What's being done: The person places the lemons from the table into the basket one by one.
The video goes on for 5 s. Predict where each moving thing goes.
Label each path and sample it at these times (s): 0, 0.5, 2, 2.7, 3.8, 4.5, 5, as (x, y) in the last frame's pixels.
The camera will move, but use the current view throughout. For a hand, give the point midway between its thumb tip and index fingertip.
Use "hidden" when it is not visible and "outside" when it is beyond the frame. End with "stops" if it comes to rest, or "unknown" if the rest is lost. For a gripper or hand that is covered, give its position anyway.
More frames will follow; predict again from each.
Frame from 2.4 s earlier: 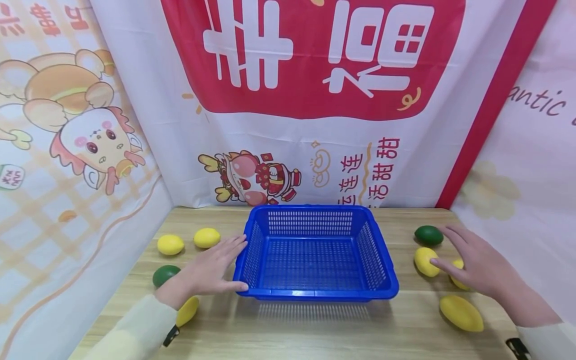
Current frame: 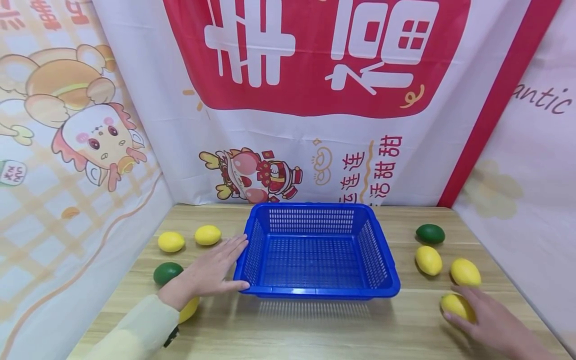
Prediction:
yellow lemon: (461, 311) (460, 310) (448, 270) (421, 243) (378, 229) (359, 235) (344, 241)
right hand: (441, 300) (441, 304) (434, 264) (410, 239) (368, 229) (349, 236) (335, 243)

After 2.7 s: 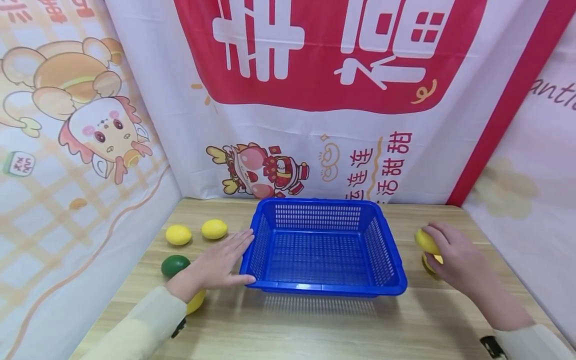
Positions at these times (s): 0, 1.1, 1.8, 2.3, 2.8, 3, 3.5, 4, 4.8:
yellow lemon: (430, 243) (386, 228) (366, 233) (351, 239) (346, 247) (346, 249) (345, 253) (346, 264) (346, 264)
right hand: (418, 239) (376, 228) (356, 234) (341, 240) (336, 249) (336, 250) (334, 251) (335, 250) (356, 238)

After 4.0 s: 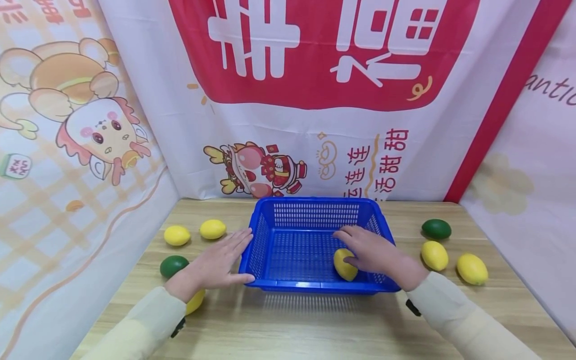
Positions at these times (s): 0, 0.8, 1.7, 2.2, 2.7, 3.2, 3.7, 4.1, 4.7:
right hand: (333, 248) (354, 236) (393, 227) (410, 230) (417, 238) (423, 244) (422, 248) stops

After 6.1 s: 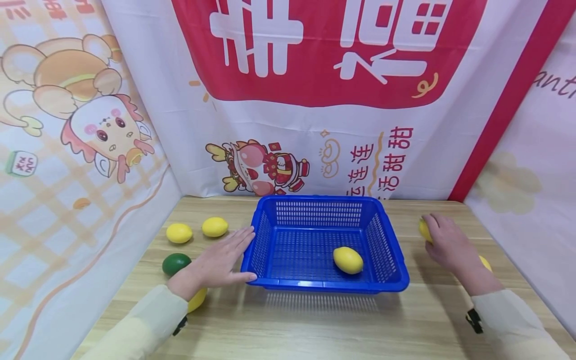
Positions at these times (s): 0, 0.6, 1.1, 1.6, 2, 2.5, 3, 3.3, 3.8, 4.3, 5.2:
yellow lemon: (428, 230) (425, 222) (419, 218) (409, 215) (399, 214) (386, 214) (375, 217) (369, 219) (364, 223) (361, 229) (329, 235)
right hand: (422, 229) (419, 222) (413, 220) (402, 216) (393, 215) (377, 215) (365, 216) (358, 218) (354, 224) (350, 231) (352, 229)

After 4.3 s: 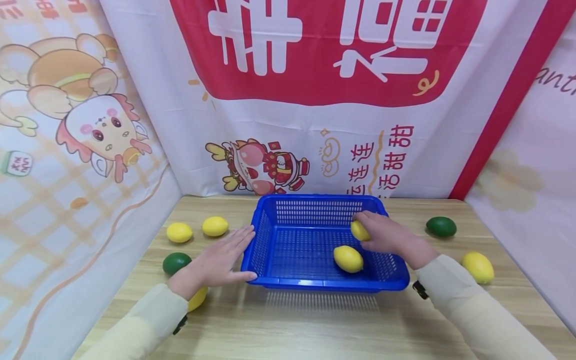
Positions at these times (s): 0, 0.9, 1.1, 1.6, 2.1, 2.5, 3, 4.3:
yellow lemon: (362, 230) (321, 241) stops
right hand: (351, 230) (352, 228) (356, 227) (371, 222) (389, 220) (407, 219) (428, 222) (463, 246)

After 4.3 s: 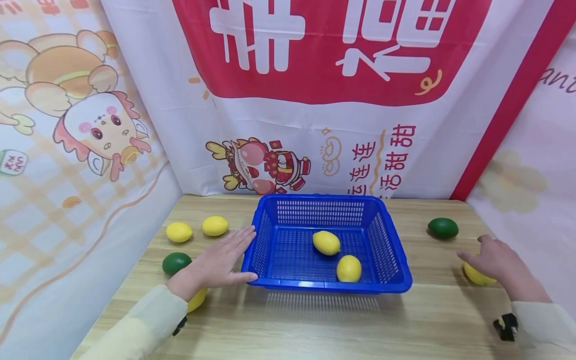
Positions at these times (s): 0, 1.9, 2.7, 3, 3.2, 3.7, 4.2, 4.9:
yellow lemon: (480, 271) (477, 267) (473, 248) (474, 240) (473, 235) (469, 227) (462, 222) (451, 219)
right hand: (465, 247) (464, 266) (463, 248) (466, 241) (466, 235) (463, 225) (457, 221) (443, 219)

